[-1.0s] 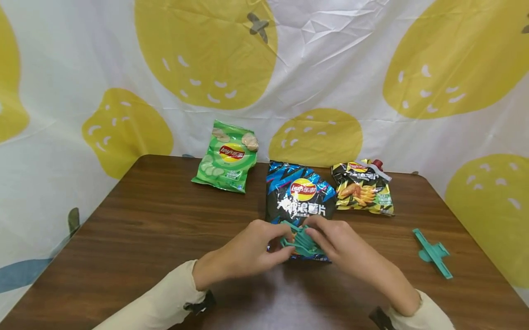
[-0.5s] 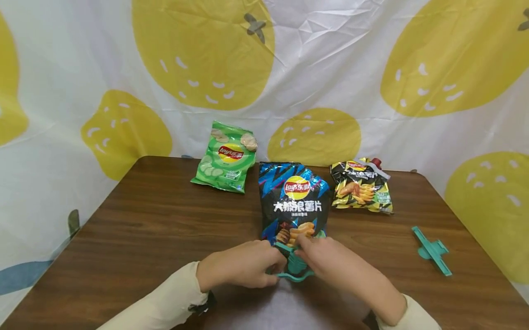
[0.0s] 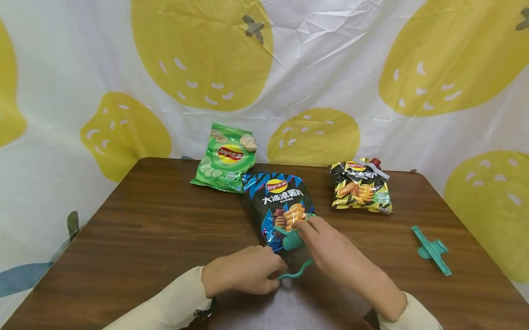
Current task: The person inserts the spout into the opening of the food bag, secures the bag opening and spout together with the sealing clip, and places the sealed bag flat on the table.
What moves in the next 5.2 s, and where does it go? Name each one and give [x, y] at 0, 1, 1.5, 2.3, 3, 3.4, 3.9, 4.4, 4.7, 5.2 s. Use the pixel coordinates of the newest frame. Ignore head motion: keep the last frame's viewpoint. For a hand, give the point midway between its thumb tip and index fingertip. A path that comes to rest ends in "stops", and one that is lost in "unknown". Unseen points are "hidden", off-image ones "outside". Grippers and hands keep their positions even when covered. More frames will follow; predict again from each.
blue and black chip bag: [279, 206] [284, 199] [283, 189] [288, 209] [286, 205] [286, 202] [291, 194] [294, 189] [289, 190] [288, 194]
teal capped spout: [292, 240] [308, 228] [308, 221] [341, 183] [325, 181] [323, 180] [323, 179] [323, 183] stops
left hand: [278, 275] [268, 219] [265, 215] [257, 224] [257, 224] [257, 225] [304, 170] [308, 177] [311, 186] [313, 186]
right hand: [299, 228] [313, 216] [314, 211] [345, 179] [324, 180] [321, 180] [321, 178] stops

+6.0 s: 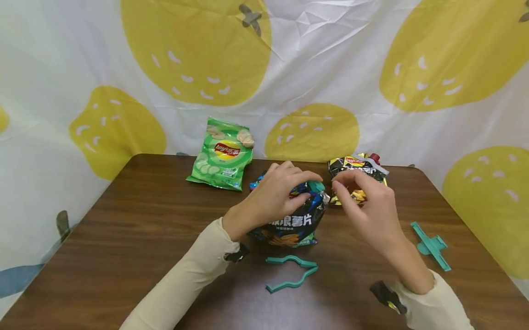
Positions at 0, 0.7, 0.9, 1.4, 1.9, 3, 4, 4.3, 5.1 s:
blue and black chip bag: [292, 219] [291, 218] [291, 217] [288, 215] [283, 211] [288, 216] stops
teal sealing clip: [293, 272] [287, 272] [288, 271] [291, 269] [314, 246] [307, 190] [306, 184] [306, 185] [307, 192]
teal capped spout: [316, 187] [315, 186] [314, 185] [312, 183] [303, 177] [317, 186] [317, 189] [317, 191] [319, 196]
left hand: [316, 188] [316, 187] [315, 186] [312, 184] [306, 177] [313, 182] [301, 176] [305, 177] [308, 184]
right hand: [330, 187] [299, 276] [301, 276] [306, 272] [326, 251] [318, 190] [314, 188] [314, 190] [318, 192]

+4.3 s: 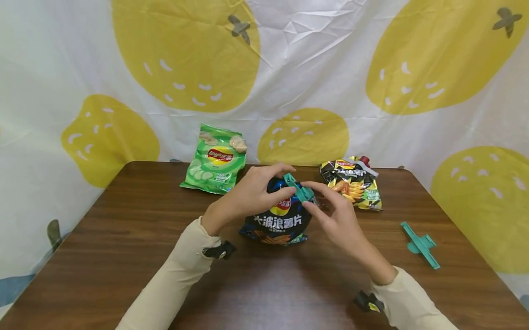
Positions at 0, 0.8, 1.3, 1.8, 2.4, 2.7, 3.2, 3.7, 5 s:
blue and black chip bag: [279, 214] [280, 215] [283, 219] [284, 218] [284, 219] [285, 218] [284, 207] [284, 203] [284, 177]
teal sealing clip: [297, 188] [298, 194] [302, 192] [305, 191] [305, 193] [305, 192] [310, 188] [308, 180] [303, 164]
teal capped spout: [307, 193] [309, 198] [312, 199] [314, 198] [315, 200] [314, 198] [317, 189] [314, 178] [308, 167]
left hand: [295, 180] [298, 186] [304, 188] [306, 190] [305, 191] [305, 190] [273, 184] [265, 206] [269, 179]
right hand: [304, 192] [308, 195] [303, 194] [305, 192] [304, 195] [304, 194] [307, 193] [306, 216] [307, 183]

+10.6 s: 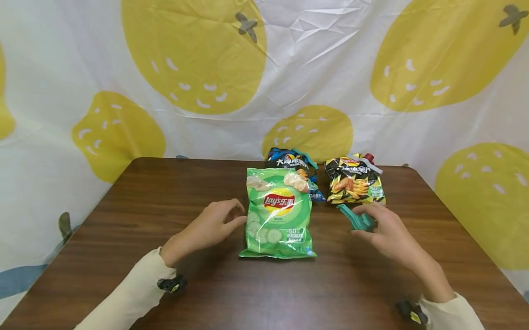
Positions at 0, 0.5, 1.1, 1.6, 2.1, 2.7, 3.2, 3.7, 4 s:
teal sealing clip: [353, 218] [293, 246] [282, 247] [282, 248] [281, 262] [289, 274] [286, 278] stops
teal capped spout: [366, 221] [307, 246] [295, 241] [296, 241] [290, 243] [290, 237] [295, 231] [310, 206] [311, 181]
left hand: [251, 215] [283, 239] [276, 244] [274, 240] [272, 237] [267, 250] [263, 254] [266, 212] [272, 180]
right hand: [350, 220] [298, 247] [289, 243] [290, 242] [287, 240] [289, 229] [295, 224] [311, 199] [315, 177]

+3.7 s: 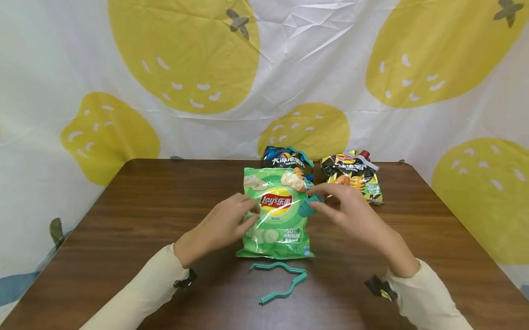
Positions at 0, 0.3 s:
teal capped spout: [308, 206] [309, 181]
left hand: [263, 213] [269, 180]
right hand: [309, 199] [313, 176]

